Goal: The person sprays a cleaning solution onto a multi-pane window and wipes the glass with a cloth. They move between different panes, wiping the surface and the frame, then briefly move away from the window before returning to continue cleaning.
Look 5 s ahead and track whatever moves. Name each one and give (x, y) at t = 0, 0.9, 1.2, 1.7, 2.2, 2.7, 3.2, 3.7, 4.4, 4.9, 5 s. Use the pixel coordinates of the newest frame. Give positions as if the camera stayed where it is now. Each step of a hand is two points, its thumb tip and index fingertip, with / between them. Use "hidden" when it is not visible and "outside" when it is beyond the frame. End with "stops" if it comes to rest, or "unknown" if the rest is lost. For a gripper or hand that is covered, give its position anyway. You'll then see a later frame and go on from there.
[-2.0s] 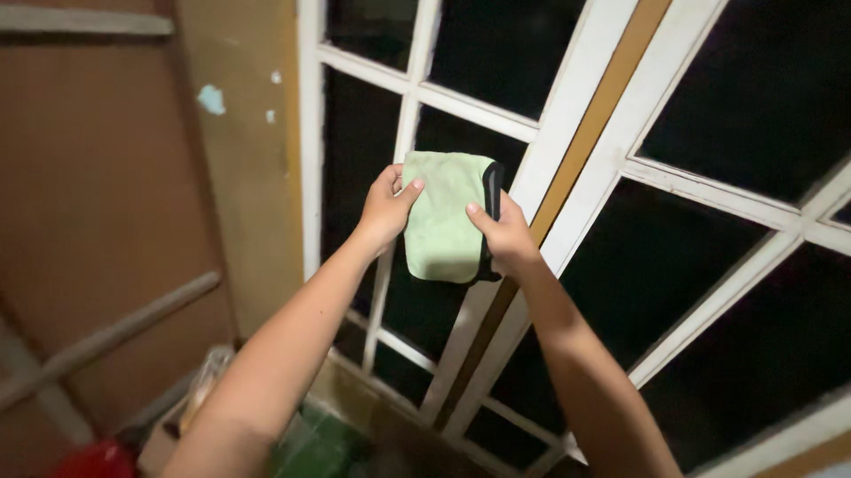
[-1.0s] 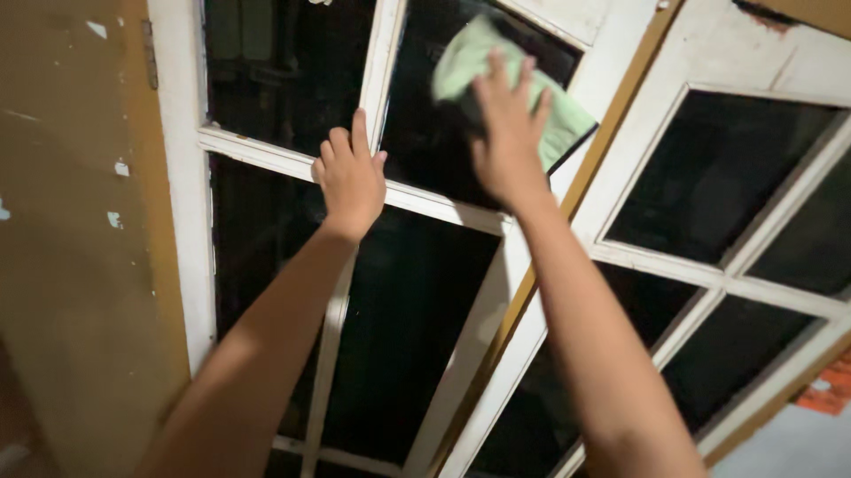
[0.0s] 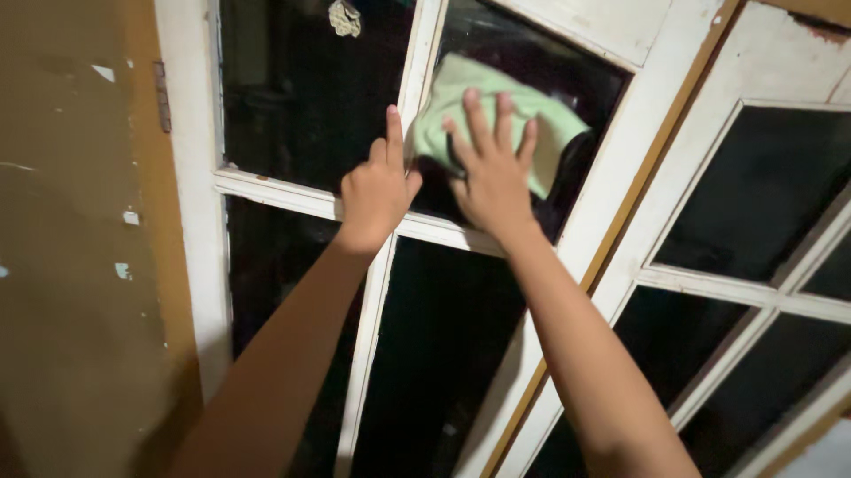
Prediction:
light green cloth with black trim: (500, 126) (496, 187) (556, 113) (540, 177) (483, 151) (531, 98) (545, 183) (486, 163) (478, 152) (526, 109) (508, 100)
left hand: (415, 174)/(389, 111) (419, 174)/(389, 119) (418, 174)/(392, 118) (421, 176)/(394, 120) (422, 186)/(392, 119) (419, 176)/(394, 120) (419, 178)/(395, 122) (424, 193)/(393, 125) (423, 195)/(390, 124) (416, 182)/(389, 123) (414, 179)/(388, 122)
right hand: (454, 179)/(446, 117) (458, 236)/(452, 176) (491, 150)/(520, 85) (502, 222)/(505, 164) (438, 206)/(439, 147) (471, 137)/(503, 82) (505, 228)/(501, 173) (448, 216)/(445, 162) (438, 207)/(433, 150) (473, 150)/(486, 93) (453, 144)/(472, 98)

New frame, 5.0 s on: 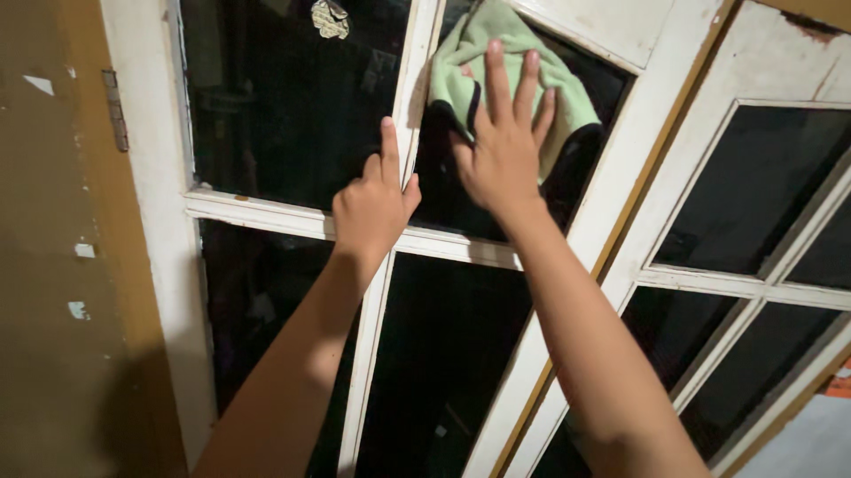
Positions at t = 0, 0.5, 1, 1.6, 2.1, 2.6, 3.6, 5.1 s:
light green cloth with black trim: (512, 90) (551, 132) (505, 184) (480, 161) (513, 76) (513, 178) (548, 95) (483, 104)
left hand: (414, 180)/(385, 120) (410, 178)/(381, 120) (411, 178)/(380, 121) (412, 186)/(384, 116) (412, 175)/(381, 115) (407, 177)/(376, 117) (396, 172)/(364, 114) (398, 176)/(366, 118)
right hand: (454, 140)/(473, 90) (499, 184)/(505, 122) (473, 238)/(463, 182) (449, 219)/(437, 160) (459, 125)/(474, 65) (481, 226)/(463, 169) (490, 138)/(508, 71) (436, 159)/(436, 96)

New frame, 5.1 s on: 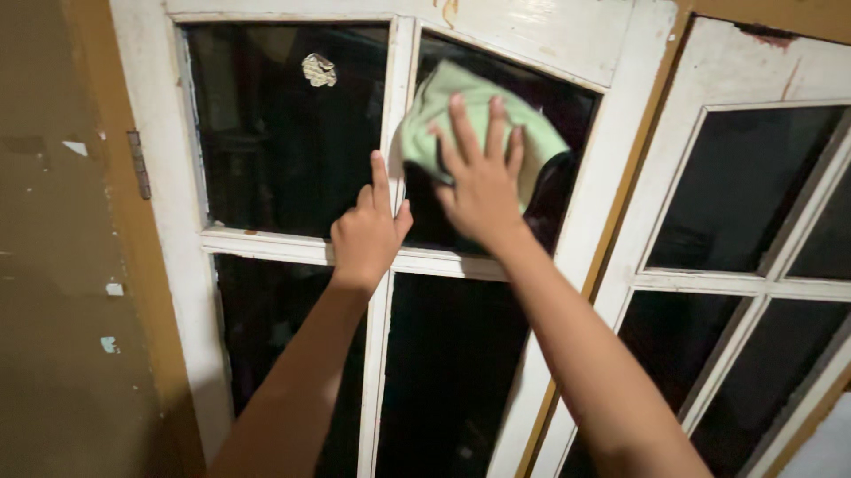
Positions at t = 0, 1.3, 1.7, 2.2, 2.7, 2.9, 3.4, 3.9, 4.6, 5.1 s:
light green cloth with black trim: (481, 133) (520, 130) (479, 216) (487, 150) (542, 159) (498, 154) (549, 148) (505, 217) (482, 206) (287, 152)
left hand: (406, 204)/(374, 153) (400, 209)/(367, 159) (399, 214)/(366, 164) (406, 215)/(372, 162) (409, 218)/(376, 165) (416, 215)/(384, 164) (410, 212)/(377, 161) (402, 210)/(366, 157) (354, 233)/(320, 176) (198, 234)/(169, 186)
right hand: (440, 186)/(436, 128) (470, 167)/(474, 110) (452, 262)/(434, 211) (444, 201)/(444, 144) (503, 205)/(499, 144) (462, 204)/(451, 145) (508, 199)/(497, 141) (478, 264)/(456, 212) (444, 241)/(453, 183) (267, 203)/(254, 138)

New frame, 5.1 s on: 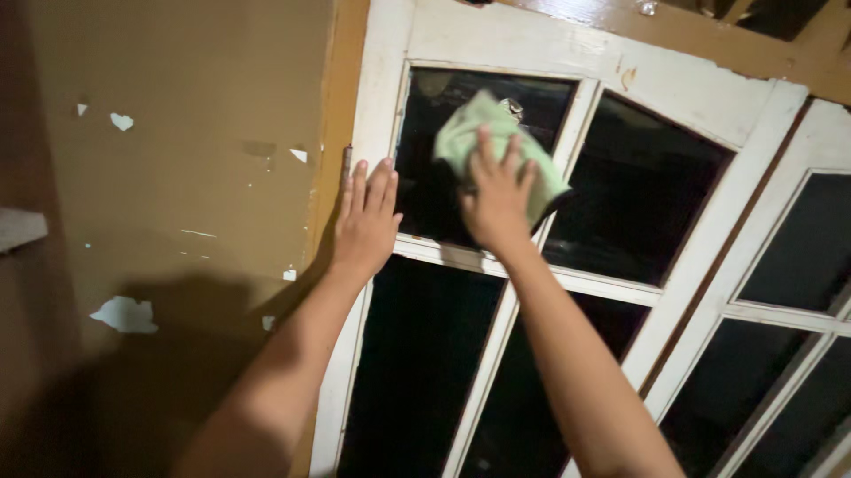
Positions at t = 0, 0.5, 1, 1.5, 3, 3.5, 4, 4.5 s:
light green cloth with black trim: (497, 157) (517, 187) (479, 213) (455, 171) (455, 167) (504, 161) (508, 205) (463, 211)
right hand: (462, 198)/(474, 141) (489, 231)/(476, 178) (448, 257)/(435, 205) (426, 222)/(418, 167) (428, 216)/(413, 164) (466, 200)/(463, 147) (477, 247)/(467, 196) (436, 252)/(418, 203)

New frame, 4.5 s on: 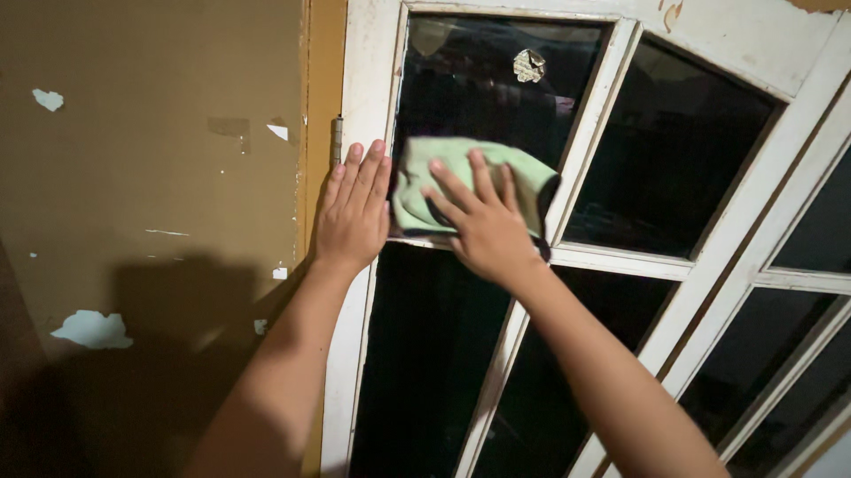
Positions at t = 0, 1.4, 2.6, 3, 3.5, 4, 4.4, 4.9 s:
light green cloth with black trim: (473, 190) (534, 211) (469, 121) (527, 174) (475, 184) (513, 123) (504, 202) (473, 141)
right hand: (445, 237)/(423, 184) (496, 252)/(500, 193) (437, 181)/(425, 114) (496, 223)/(478, 165) (433, 233)/(423, 174) (464, 159)/(470, 106) (474, 246)/(452, 196) (436, 194)/(431, 136)

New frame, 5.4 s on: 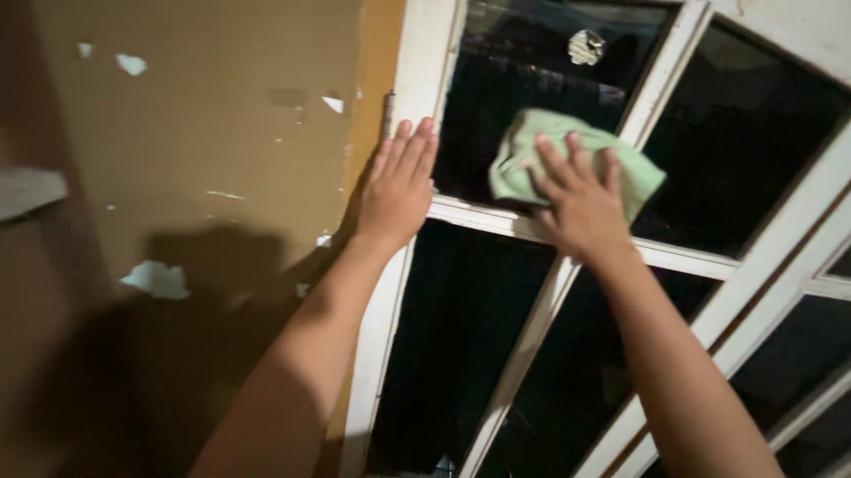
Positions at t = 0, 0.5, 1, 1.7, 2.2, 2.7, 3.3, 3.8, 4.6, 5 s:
light green cloth with black trim: (574, 166) (536, 179) (581, 226) (604, 299) (505, 298) (570, 291) (512, 391) (536, 287) (559, 277) (486, 436)
left hand: (426, 179)/(431, 133) (415, 214)/(423, 179) (427, 270)/(431, 230) (440, 321)/(444, 280) (433, 329)/(426, 280) (432, 331)/(414, 286) (434, 329)/(415, 280) (434, 329)/(415, 280) (436, 329)/(418, 281) (441, 324)/(417, 275)
right hand: (538, 214)/(526, 161) (503, 223)/(488, 176) (570, 241)/(570, 227) (610, 309)/(583, 305) (478, 338)/(474, 285) (546, 332)/(524, 287) (514, 419)/(474, 387) (501, 331)/(490, 279) (521, 317)/(511, 268) (475, 460)/(448, 421)

